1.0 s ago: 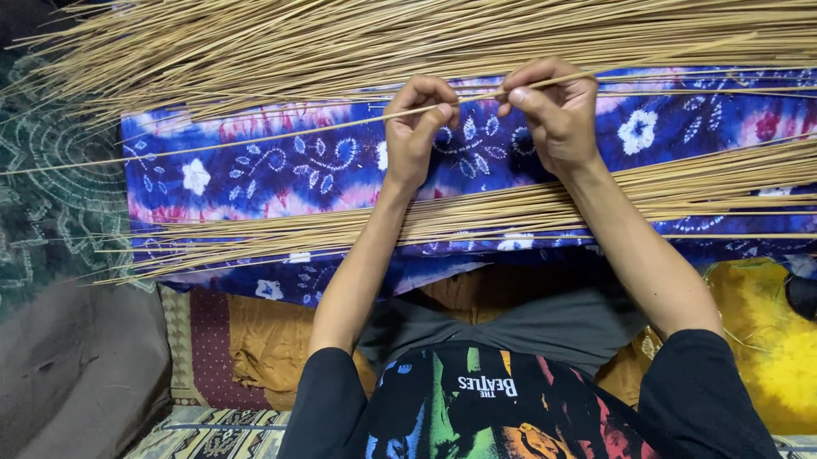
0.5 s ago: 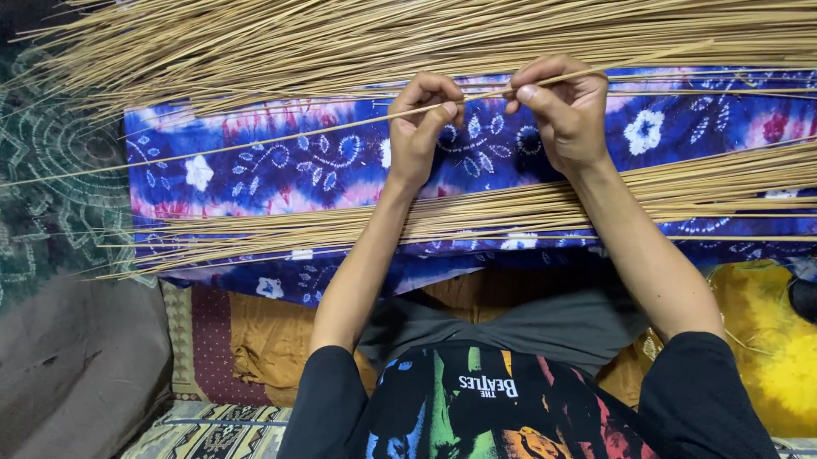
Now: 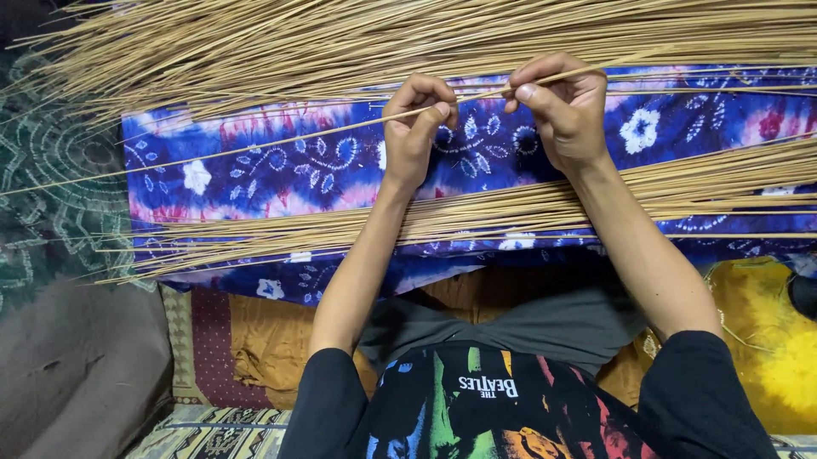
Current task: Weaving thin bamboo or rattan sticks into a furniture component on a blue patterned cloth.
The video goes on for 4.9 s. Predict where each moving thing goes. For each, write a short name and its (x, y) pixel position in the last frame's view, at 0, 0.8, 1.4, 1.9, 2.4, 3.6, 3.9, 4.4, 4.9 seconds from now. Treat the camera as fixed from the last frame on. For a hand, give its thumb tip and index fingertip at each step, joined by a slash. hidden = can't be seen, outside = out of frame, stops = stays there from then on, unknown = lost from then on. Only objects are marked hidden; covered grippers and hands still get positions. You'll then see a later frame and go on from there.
long thin bamboo stick: (319, 133) (320, 131) (320, 130) (321, 133) (323, 139) (324, 148) (325, 148) (325, 152) (329, 155)
left hand: (449, 109)/(450, 98) (454, 109)/(455, 94) (443, 105)/(447, 93) (442, 100)/(446, 91) (462, 107)/(465, 98) (468, 111)/(470, 103) (467, 111)/(469, 101) (473, 110)/(474, 103) (479, 116)/(482, 108)
right hand: (517, 95)/(521, 81) (514, 97)/(516, 82) (532, 84)/(539, 69) (528, 79)/(534, 69) (499, 100)/(502, 92) (513, 87)/(518, 89) (532, 67)/(518, 90) (507, 94)/(507, 91) (512, 85)/(517, 99)

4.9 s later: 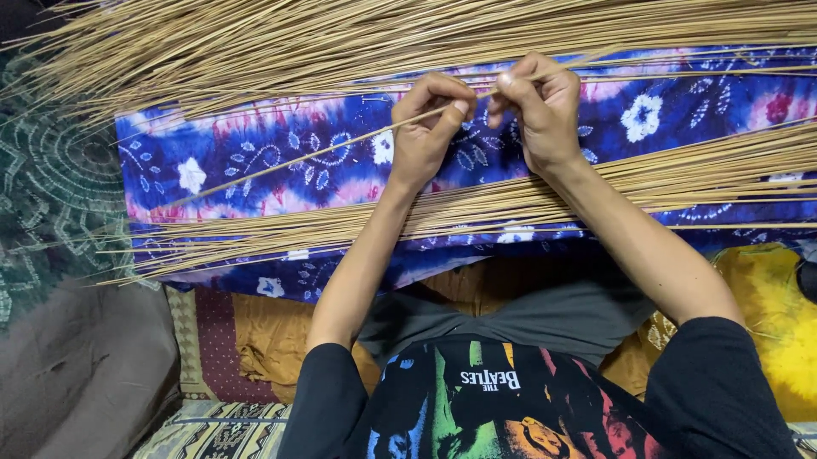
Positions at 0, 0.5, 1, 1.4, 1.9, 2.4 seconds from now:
long thin bamboo stick: (319, 152) (316, 130) (316, 137) (318, 142) (317, 144) (313, 129)
left hand: (470, 109)/(472, 101) (453, 95)/(455, 83) (472, 98)/(478, 85) (476, 99)/(482, 85) (463, 95)/(466, 80) (458, 92)/(463, 79)
right hand: (503, 76)/(509, 91) (524, 60)/(505, 75) (504, 83)/(505, 80) (528, 58)/(506, 86) (507, 81)/(499, 87) (506, 77)/(504, 61)

